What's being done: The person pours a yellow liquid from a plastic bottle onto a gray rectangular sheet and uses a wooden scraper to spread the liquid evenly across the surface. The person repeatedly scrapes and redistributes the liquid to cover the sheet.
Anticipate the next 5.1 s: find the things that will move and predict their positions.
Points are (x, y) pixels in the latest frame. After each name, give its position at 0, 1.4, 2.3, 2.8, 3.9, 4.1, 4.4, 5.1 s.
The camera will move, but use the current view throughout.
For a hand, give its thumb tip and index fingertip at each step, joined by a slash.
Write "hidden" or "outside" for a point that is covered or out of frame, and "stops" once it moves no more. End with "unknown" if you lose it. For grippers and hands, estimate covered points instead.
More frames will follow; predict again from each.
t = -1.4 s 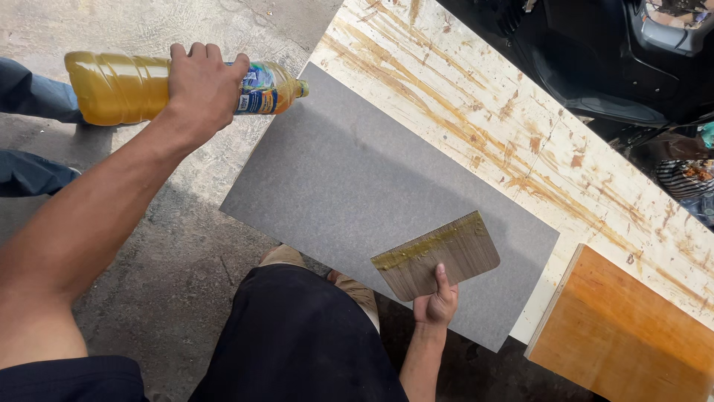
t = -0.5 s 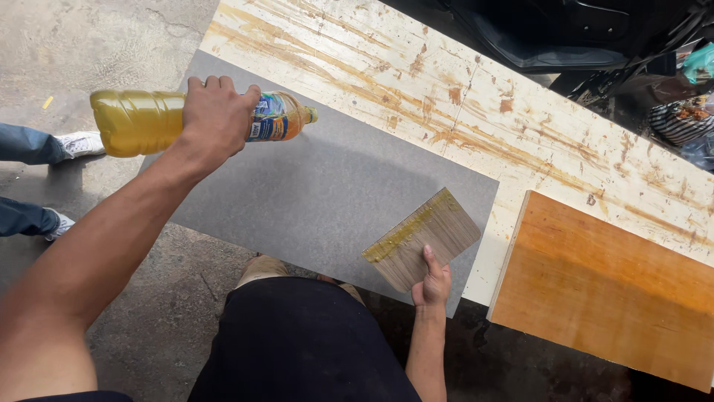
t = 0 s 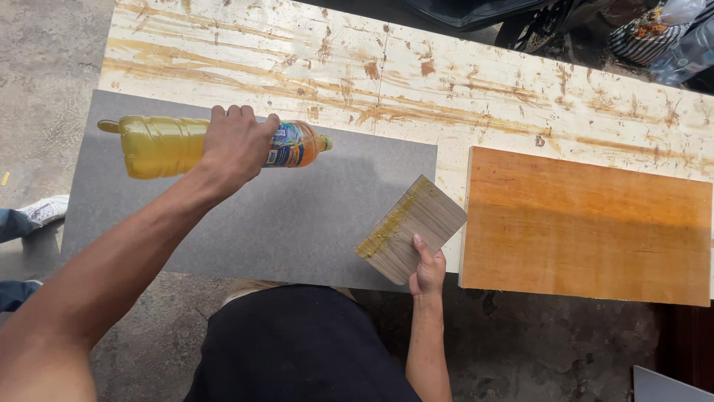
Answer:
plastic bottle of yellow liquid: (219, 145) (353, 201) (331, 179) (372, 46) (422, 59) (416, 55) stops
wooden scraper: (412, 229) (437, 181) (451, 174) (384, 226) (407, 241) (435, 238) (440, 238) (452, 245)
left hand: (255, 150)/(270, 122) (356, 224)/(368, 189) (324, 226)/(334, 175) (382, 93)/(354, 22) (417, 97)/(397, 37) (402, 106)/(364, 47) (208, 194)/(186, 181) (102, 199)/(87, 192)
right hand: (415, 236)/(424, 228) (436, 204)/(424, 206) (458, 203)/(453, 181) (380, 255)/(382, 222) (430, 255)/(436, 230) (446, 309)/(438, 240) (435, 251)/(444, 258) (467, 248)/(443, 259)

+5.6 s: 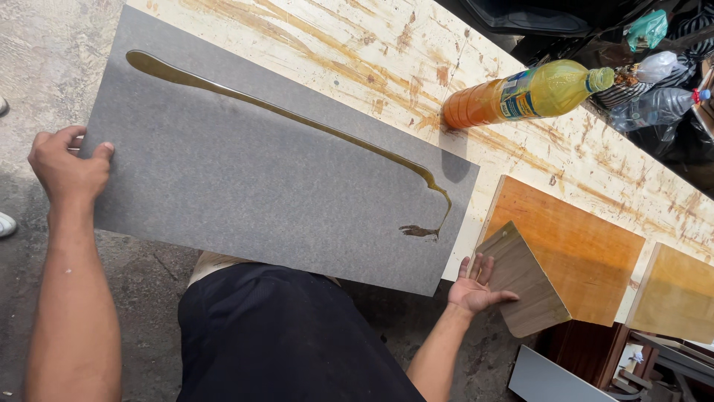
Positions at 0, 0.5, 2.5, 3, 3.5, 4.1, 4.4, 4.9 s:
plastic bottle of yellow liquid: (522, 96) (522, 96) (513, 87) (594, 122) (589, 133) stops
wooden scraper: (522, 279) (478, 262) hidden hidden hidden (363, 200) (349, 199) (336, 195)
gray rectangular sheet: (284, 170) (285, 171) (287, 172) (287, 172) (287, 172) (287, 172) (287, 172) (270, 160)
right hand: (515, 298)/(488, 260) (477, 268)/(459, 262) (479, 93)/(542, 86) (559, 114)/(606, 126) (514, 160)/(563, 172) (373, 220)/(384, 213) (357, 200)/(377, 189) (345, 192)/(356, 188)

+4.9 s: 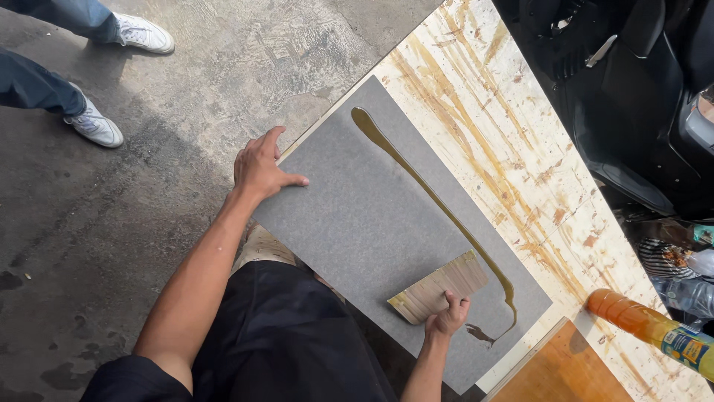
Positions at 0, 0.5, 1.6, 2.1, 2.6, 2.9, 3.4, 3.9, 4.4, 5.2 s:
wooden scraper: (437, 288) (430, 287) (417, 123) (416, 114) (430, 68) (434, 125) (437, 139) (452, 95) (447, 159) (468, 190)
left hand: (309, 179)/(283, 127) (324, 204)/(324, 185) (312, 193)/(307, 167) (313, 190)/(308, 164) (312, 186)/(306, 163) (313, 190)/(308, 164) stops
right hand: (448, 292)/(457, 292) (441, 283)/(460, 286) (394, 138)/(438, 107) (395, 131)/(433, 95) (406, 87)/(450, 62) (414, 136)/(459, 109) (417, 153)/(461, 127) (429, 114)/(476, 97) (424, 170)/(467, 144) (446, 196)/(490, 181)

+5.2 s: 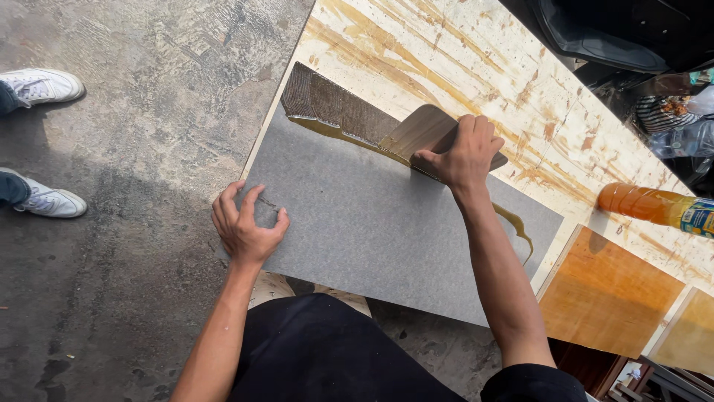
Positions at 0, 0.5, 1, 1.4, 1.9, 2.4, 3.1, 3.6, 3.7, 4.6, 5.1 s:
wooden scraper: (440, 143) (468, 131) (469, 151) (504, 161) (491, 172) (530, 185) (525, 147) (516, 240) (495, 243) (557, 221) (559, 177)
left hand: (280, 211)/(263, 188) (279, 210)/(262, 189) (281, 211)/(265, 189) (284, 214)/(270, 193) (373, 263)/(368, 239) (378, 269)/(369, 241) (377, 267)/(372, 237) (379, 270)/(371, 239) (379, 269)/(372, 238) (378, 270)/(373, 239) (385, 273)/(381, 243)
right hand: (419, 156)/(460, 126) (446, 136)/(494, 121) (448, 162)/(492, 136) (483, 169)/(530, 153) (468, 182)/(511, 159) (510, 192)/(555, 179) (504, 156)/(548, 149) (499, 245)/(541, 230) (485, 250)/(524, 230) (535, 229)/(575, 212) (529, 183)/(575, 178)

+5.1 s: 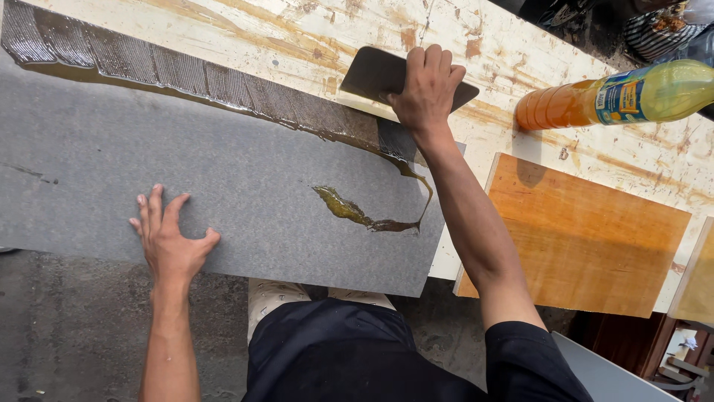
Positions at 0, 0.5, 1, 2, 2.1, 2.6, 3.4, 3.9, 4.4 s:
wooden scraper: (406, 80) (436, 140) (462, 110) (483, 156) (480, 151) (492, 141) (379, 277) (340, 279) (391, 228)
left hand: (210, 234)/(190, 198) (304, 260)/(285, 228) (304, 257)/(287, 227) (304, 258)/(286, 229) (304, 258)/(286, 229) (300, 261)/(282, 229) (307, 296)/(295, 266) (290, 279)/(297, 290) (255, 290)/(263, 237)
right hand: (382, 99)/(418, 73) (417, 150)/(452, 127) (437, 125)/(481, 105) (451, 162)/(501, 146) (452, 159)/(497, 141) (463, 142)/(523, 141) (391, 296)/(409, 289) (335, 306)/(368, 312) (381, 261)/(386, 226)

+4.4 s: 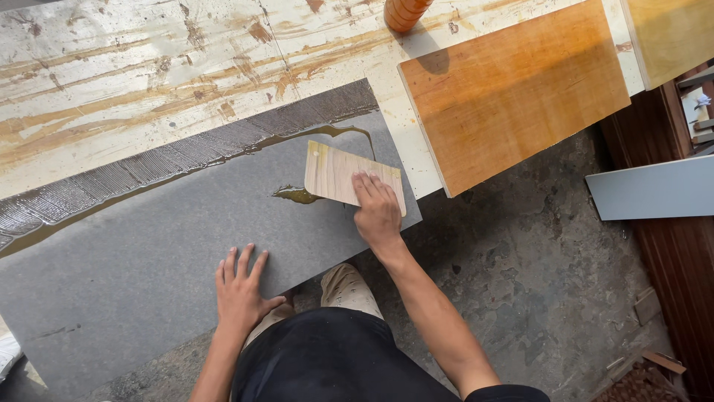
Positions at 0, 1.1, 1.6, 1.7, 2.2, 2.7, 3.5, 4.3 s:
wooden scraper: (353, 178) (343, 115) (342, 104) (343, 104) (350, 131) (379, 183) (399, 247) (386, 172)
left hand: (290, 298)/(266, 254) (293, 289)/(298, 241) (309, 286)/(300, 242) stops
right hand: (364, 207)/(347, 178) (364, 124)/(342, 114) (370, 115)/(362, 112) (370, 113)/(362, 111) (374, 137)/(354, 134) (399, 190)/(381, 188) (417, 260)/(402, 249) (376, 184)/(389, 167)

